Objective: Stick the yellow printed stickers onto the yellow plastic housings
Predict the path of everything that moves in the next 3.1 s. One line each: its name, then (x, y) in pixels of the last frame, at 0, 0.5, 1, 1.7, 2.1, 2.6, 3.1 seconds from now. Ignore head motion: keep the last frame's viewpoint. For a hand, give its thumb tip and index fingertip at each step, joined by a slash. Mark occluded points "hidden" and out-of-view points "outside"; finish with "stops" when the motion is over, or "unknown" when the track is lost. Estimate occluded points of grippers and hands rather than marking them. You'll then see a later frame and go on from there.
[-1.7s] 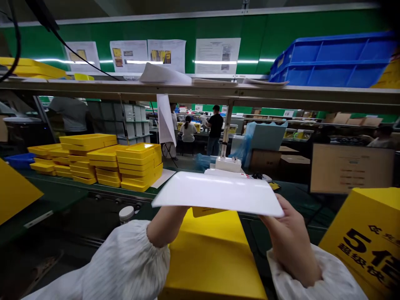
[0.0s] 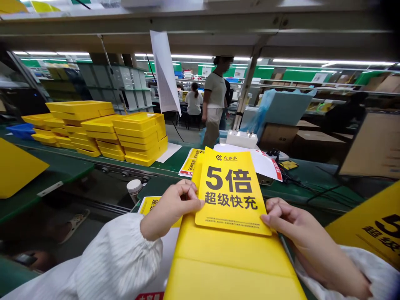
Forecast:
yellow plastic housing: (233, 246) (233, 246) (233, 246) (233, 246) (233, 246) (233, 246) (226, 237)
left hand: (207, 202)/(193, 206) (205, 202)/(192, 205) (205, 201)/(191, 204) (205, 201)/(192, 204) (205, 200)/(191, 205) (205, 202)/(193, 206) (199, 206)/(181, 182)
right hand: (260, 213)/(276, 226) (256, 211)/(271, 222) (256, 213)/(271, 224) (256, 212)/(272, 223) (255, 212)/(271, 225) (254, 212)/(271, 225) (246, 215)/(236, 196)

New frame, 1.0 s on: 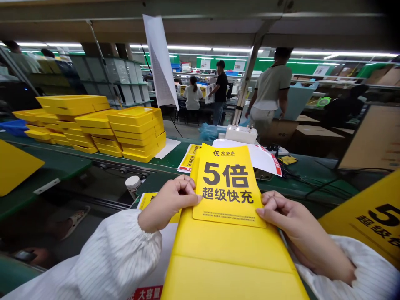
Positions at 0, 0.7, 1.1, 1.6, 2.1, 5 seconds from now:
white sticker backing sheet with red strip: (166, 246) (166, 246) (166, 246) (166, 246) (166, 246) (136, 251)
yellow printed sticker: (151, 203) (151, 203) (151, 203) (151, 203) (151, 203) (140, 218)
left hand: (204, 197)/(190, 201) (204, 197)/(190, 201) (203, 197)/(190, 201) (203, 199)/(191, 202) (198, 202)/(179, 178) (119, 228)/(120, 223)
right hand: (256, 208)/(271, 220) (257, 208)/(272, 219) (256, 208)/(272, 221) (254, 208)/(272, 220) (246, 211)/(236, 192) unknown

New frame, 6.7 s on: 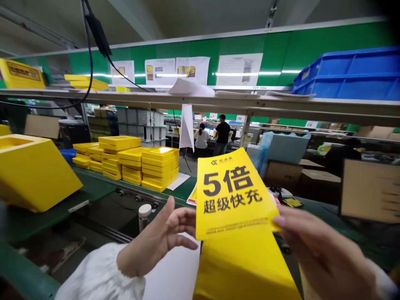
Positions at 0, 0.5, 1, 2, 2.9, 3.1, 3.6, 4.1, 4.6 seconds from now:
yellow printed sticker: (231, 193) (241, 153) (214, 166) (250, 187) (254, 202) (247, 208) (246, 218) (246, 216) (261, 219)
left hand: (179, 204)/(196, 221) (215, 173)/(208, 174) (201, 175)/(195, 176) (226, 199)/(217, 199) (226, 209)/(216, 215) (227, 213)/(215, 216) (227, 220)/(216, 221) (227, 219)/(216, 220) (242, 223)/(231, 224)
right hand: (285, 234)/(275, 224) (306, 213)/(295, 194) unknown

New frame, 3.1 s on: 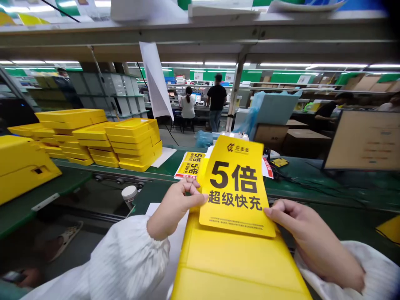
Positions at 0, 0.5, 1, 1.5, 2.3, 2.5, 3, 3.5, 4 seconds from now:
yellow plastic housing: (236, 250) (236, 250) (236, 250) (236, 250) (236, 250) (236, 250) (236, 250) (236, 250) (264, 251)
yellow printed sticker: (236, 185) (235, 196) (235, 193) (253, 195) (253, 196) (254, 196) (262, 195) stops
left hand: (209, 195)/(195, 201) (211, 203)/(197, 207) (210, 201)/(197, 205) (230, 204)/(215, 207) (231, 206)/(215, 210) (232, 205)/(216, 209) (239, 204)/(224, 208) stops
right hand: (263, 205)/(277, 220) (260, 212)/(276, 224) (262, 212)/(276, 223) (283, 215)/(298, 227) (282, 217)/(299, 230) (283, 217)/(300, 228) (292, 217)/(307, 227) stops

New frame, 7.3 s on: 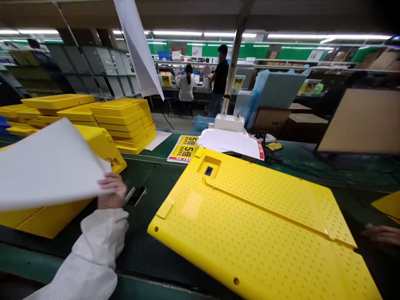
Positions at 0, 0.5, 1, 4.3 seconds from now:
yellow plastic housing: (259, 221) (259, 221) (259, 221) (235, 214)
white sticker backing sheet with red strip: hidden (142, 177) (198, 145) hidden

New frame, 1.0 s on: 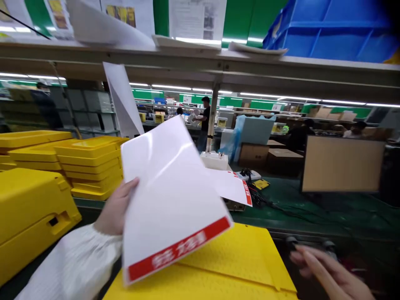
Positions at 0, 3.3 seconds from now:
left hand: (144, 184)/(149, 176) outside/(188, 266)

